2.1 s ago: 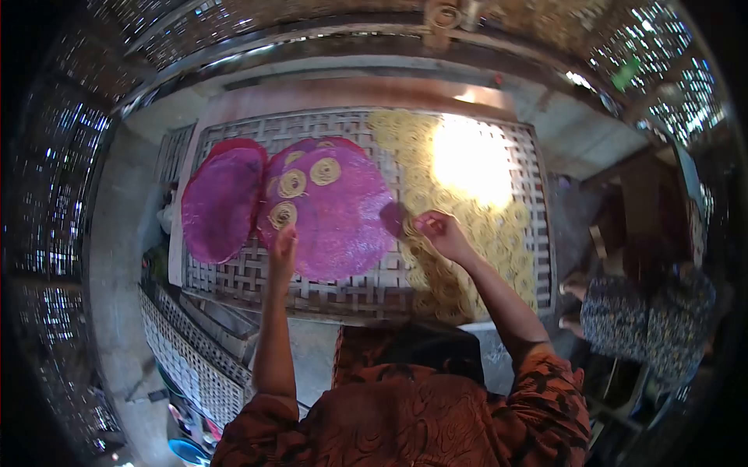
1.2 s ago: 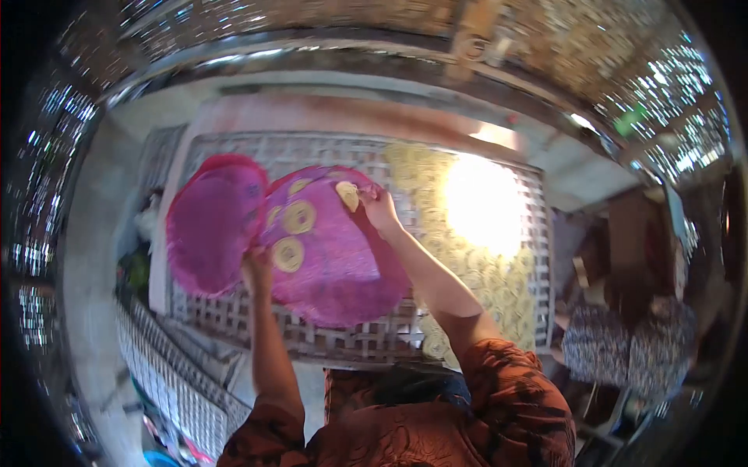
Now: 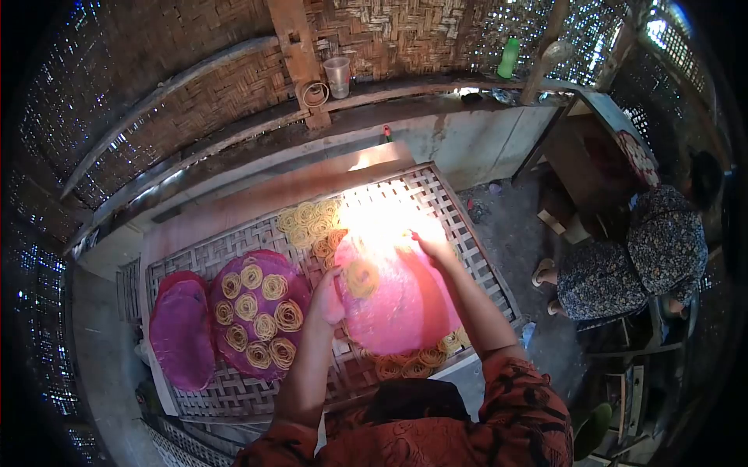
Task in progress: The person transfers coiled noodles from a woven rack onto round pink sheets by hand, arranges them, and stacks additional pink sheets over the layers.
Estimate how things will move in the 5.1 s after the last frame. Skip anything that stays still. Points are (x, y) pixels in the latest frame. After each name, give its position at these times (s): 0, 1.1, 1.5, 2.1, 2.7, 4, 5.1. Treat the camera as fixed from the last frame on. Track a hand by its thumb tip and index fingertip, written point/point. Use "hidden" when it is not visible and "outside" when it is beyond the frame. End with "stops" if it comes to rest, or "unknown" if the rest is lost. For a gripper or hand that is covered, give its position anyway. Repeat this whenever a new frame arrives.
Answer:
round pink sheet: (395, 290) (362, 294) (191, 295) (172, 340) (181, 335) stops
round pink sheet: (259, 313) (259, 313) (259, 313) (259, 313) (262, 315) (358, 294) (358, 294)
yellow noodle coil: (361, 278) (456, 229) (446, 237) hidden hidden hidden hidden
yellow noodle coil: (289, 315) (289, 315) (289, 315) (289, 315) (289, 315) (375, 272) hidden
yellow noodle coil: (275, 286) (275, 286) (275, 286) (275, 286) (275, 286) (275, 286) (354, 250)
yellow noodle coil: (245, 306) (245, 306) (245, 306) (245, 306) (245, 306) (245, 306) (351, 282)
left hand: (343, 268)/(358, 263) (315, 284)/(318, 275) (146, 334)/(149, 321) (174, 379)/(179, 375) (227, 357)/(224, 359) (329, 297)/(323, 293) (347, 283)/(341, 277)
right hand: (408, 222)/(402, 220) (456, 227)/(453, 224) (457, 229)/(455, 220) (299, 283)/(296, 278) (295, 276)/(305, 264) (375, 281)/(375, 271) (343, 256)/(342, 248)

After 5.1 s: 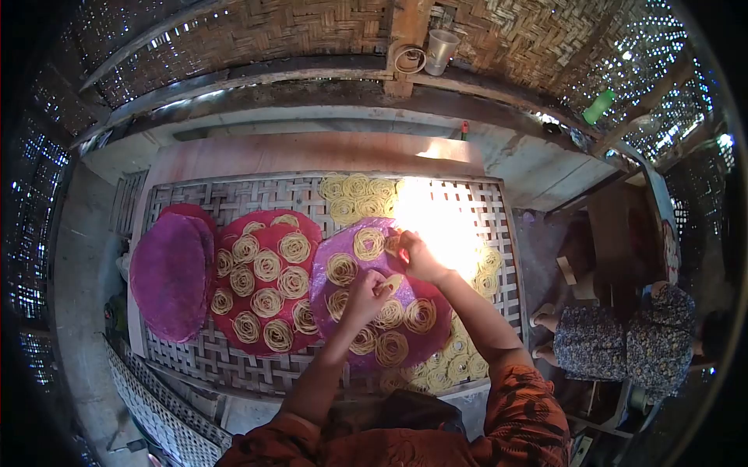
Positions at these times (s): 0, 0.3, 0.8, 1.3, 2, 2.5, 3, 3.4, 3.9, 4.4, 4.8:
yellow noodle coil: (397, 245) (424, 210) (397, 231) (435, 196) hidden hidden hidden hidden hidden hidden hidden
yellow noodle coil: (389, 284) (364, 264) (371, 276) (374, 272) (452, 193) hidden hidden hidden hidden hidden hidden
yellow noodle coil: (369, 243) (369, 243) (369, 243) (369, 243) (369, 243) (395, 243) (428, 235) hidden hidden hidden hidden
yellow noodle coil: (341, 269) (341, 269) (341, 269) (341, 269) (341, 269) (341, 269) (342, 270) (354, 288) (356, 292) (306, 268) (313, 286)
yellow noodle coil: (388, 313) (388, 313) (388, 313) (388, 313) (388, 313) (388, 313) (388, 313) (386, 312) (453, 263) (498, 210) hidden
yellow noodle coil: (420, 315) (420, 315) (420, 315) (420, 315) (420, 315) (420, 315) (420, 315) (420, 315) (438, 299) (472, 252) (494, 244)
left hand: (390, 289)/(384, 279) (361, 261)/(356, 256) (377, 264)/(370, 247) (374, 259)/(366, 239) (359, 248)/(350, 240) (395, 256)/(383, 237) (339, 267)/(329, 256) (357, 286)/(355, 279) (355, 290)/(352, 282) (285, 264)/(288, 260) (297, 277)/(300, 272)
right hand: (393, 255)/(396, 247) (444, 197)/(445, 192) (400, 228)/(400, 216) (445, 190)/(443, 186) (462, 189)/(464, 180) (435, 236)/(429, 227) (441, 235)/(448, 229) (382, 321)/(383, 305) (479, 249)/(473, 247) (518, 210)/(519, 201) (509, 241)/(516, 238)

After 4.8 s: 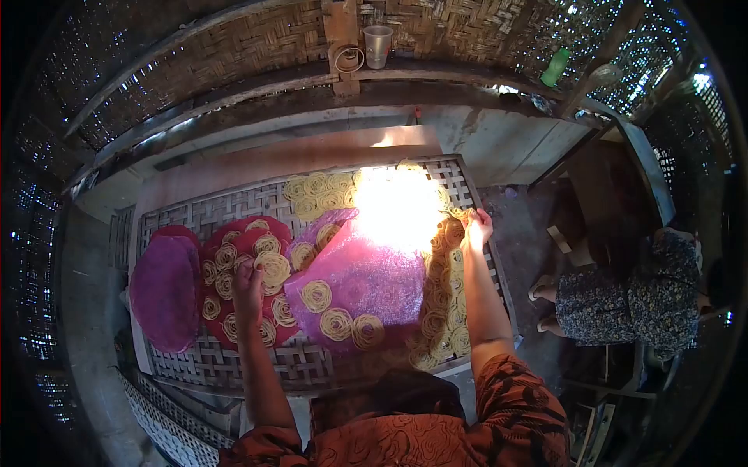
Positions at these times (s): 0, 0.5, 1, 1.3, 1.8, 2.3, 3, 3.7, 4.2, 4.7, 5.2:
round pink sheet: (355, 280) (355, 280) (355, 280) (356, 282) (348, 276) (355, 279) (355, 273) (356, 263) stops
yellow noodle coil: (271, 271) (347, 274) (490, 227) (474, 229) (476, 230) (476, 230) hidden hidden hidden hidden hidden
yellow noodle coil: (316, 295) (316, 295) (316, 295) (316, 295) (362, 298) (478, 247) (480, 253) hidden hidden hidden hidden
yellow noodle coil: (335, 325) (335, 325) (335, 325) (335, 325) (335, 325) (335, 325) (474, 271) (498, 281) hidden hidden hidden
yellow noodle coil: (367, 330) (367, 330) (367, 330) (367, 330) (367, 330) (367, 330) (444, 295) (479, 272) (501, 274) stops
left hand: (258, 266)/(261, 262) (348, 282)/(345, 274) (291, 303)/(280, 291) (291, 296)/(284, 292) (313, 305)/(314, 297) (313, 329)/(311, 322) (320, 327)/(321, 321) (322, 319)/(317, 311) (318, 308)/(312, 301) (427, 308)/(414, 281) (409, 324)/(409, 319)
right hand: (472, 211)/(479, 207) (428, 257)/(425, 254) (497, 223)/(492, 224) (465, 242)/(466, 237) (380, 297)/(380, 296) (492, 253)/(491, 246) (487, 273)/(482, 272) (506, 283)/(506, 282) (509, 275)/(508, 271) (522, 276)/(514, 268) (509, 269)/(503, 264)

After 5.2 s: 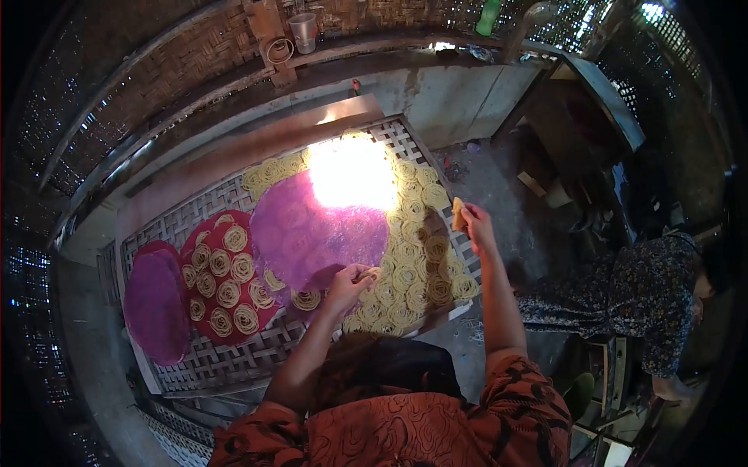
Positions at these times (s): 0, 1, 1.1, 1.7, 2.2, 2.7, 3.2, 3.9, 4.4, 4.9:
round pink sheet: (319, 231) (318, 232) (318, 231) (313, 228) (155, 311) stops
round pink sheet: (302, 312) (302, 312) (302, 312) (302, 312) (302, 312) (309, 267) (320, 250) stops
yellow noodle coil: hidden hidden hidden hidden (318, 227) (317, 254) (435, 259) (457, 234) hidden hidden
yellow noodle coil: hidden hidden hidden hidden (357, 226) (357, 226) (357, 226) (357, 226) (357, 226) (426, 258)
yellow noodle coil: hidden hidden hidden hidden hidden hidden hidden (408, 254) (470, 250) (468, 254)
left hand: (373, 278)/(373, 274) (274, 256)/(259, 247) (270, 254)/(256, 247) (249, 240)/(242, 238) (154, 358)/(150, 359) (281, 259)/(275, 247) (395, 232)/(390, 208) (408, 247)/(408, 244) (349, 226)/(342, 218) (422, 249)/(415, 242)
right hand: (464, 207)/(458, 205) (463, 204)/(459, 198) (463, 204)/(460, 195) (424, 217)/(421, 208) (328, 219)/(328, 210) (326, 254)/(328, 251) (447, 247)/(445, 239) (462, 234)/(464, 222) (481, 247)/(478, 243) (454, 263)/(455, 251)

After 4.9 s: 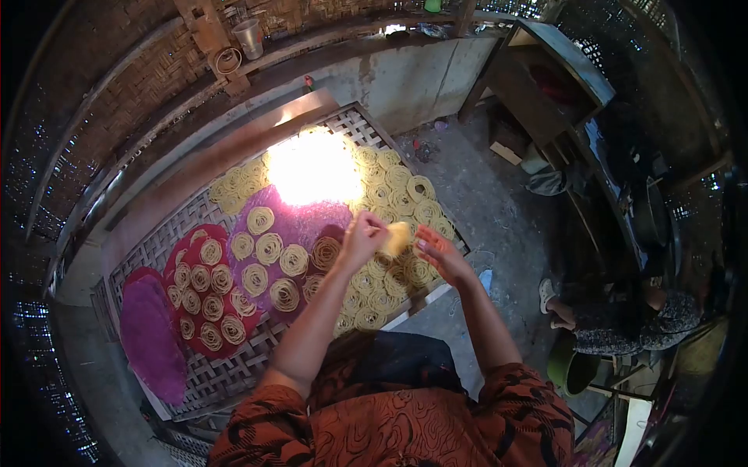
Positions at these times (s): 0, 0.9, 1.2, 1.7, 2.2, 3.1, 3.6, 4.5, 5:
yellow noodle coil: (327, 253) (378, 256) (390, 152) hidden hidden hidden hidden hidden hidden
yellow noodle coil: (293, 260) (293, 260) (293, 260) (309, 243) (355, 130) hidden hidden hidden hidden
yellow noodle coil: (259, 219) (259, 219) (259, 219) (259, 219) (259, 219) (337, 116) hidden hidden hidden
yellow noodle coil: (269, 249) (269, 249) (269, 249) (269, 249) (269, 249) (269, 249) (267, 250) (368, 136) hidden
yellow noodle coil: (242, 245) (242, 245) (242, 245) (242, 245) (242, 245) (242, 245) (243, 241) (271, 237) (305, 329)
left hand: (388, 231)/(380, 225) (363, 250)/(358, 242) (287, 265)/(274, 258) (301, 240)/(295, 236) (256, 227)/(243, 222) (241, 252)/(230, 246) (235, 244)/(228, 240) (257, 241)/(253, 240) (293, 324)/(290, 320)
right hand: (423, 240)/(424, 228) (381, 256)/(375, 248) (385, 144)/(387, 133) (315, 210)/(310, 201) (356, 122)/(353, 118) (335, 110)/(334, 111) (259, 239)/(249, 238) (360, 121)/(360, 116) (297, 282)/(287, 275)

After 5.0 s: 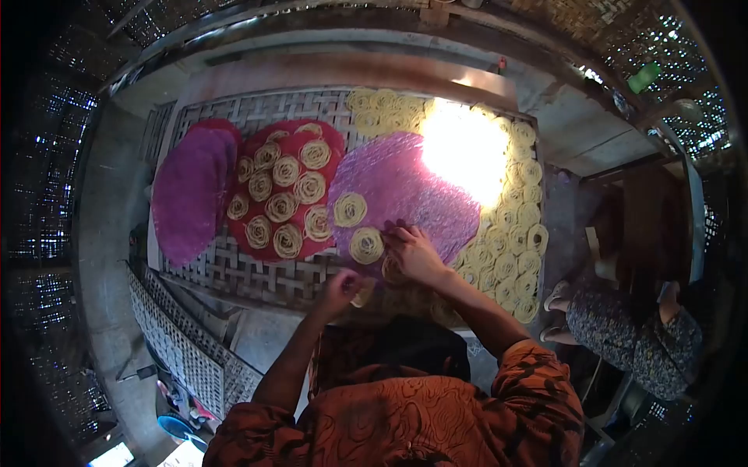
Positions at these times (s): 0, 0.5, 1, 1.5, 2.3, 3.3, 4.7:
round pink sheet: (403, 204) (403, 204) (403, 204) (403, 204) (403, 204) (403, 204) (393, 216)
yellow noodle coil: (395, 266) (392, 272) (338, 311) (336, 314) hidden hidden hidden
yellow noodle coil: (366, 245) (366, 245) (366, 245) (329, 278) (323, 304) hidden hidden
yellow noodle coil: (349, 209) (349, 209) (349, 209) (349, 209) (332, 218) (289, 302) hidden
left hand: (360, 283)/(358, 277) (362, 288)/(362, 278) (358, 240)/(356, 229) (317, 280)/(319, 272) (308, 310)/(308, 295) (230, 284)/(227, 269) unknown
right hand: (395, 250)/(388, 236) (396, 267)/(401, 260) (351, 308)/(353, 306) (369, 256)/(377, 240) (338, 229)/(339, 223) (287, 301)/(288, 292) (433, 237)/(454, 233)

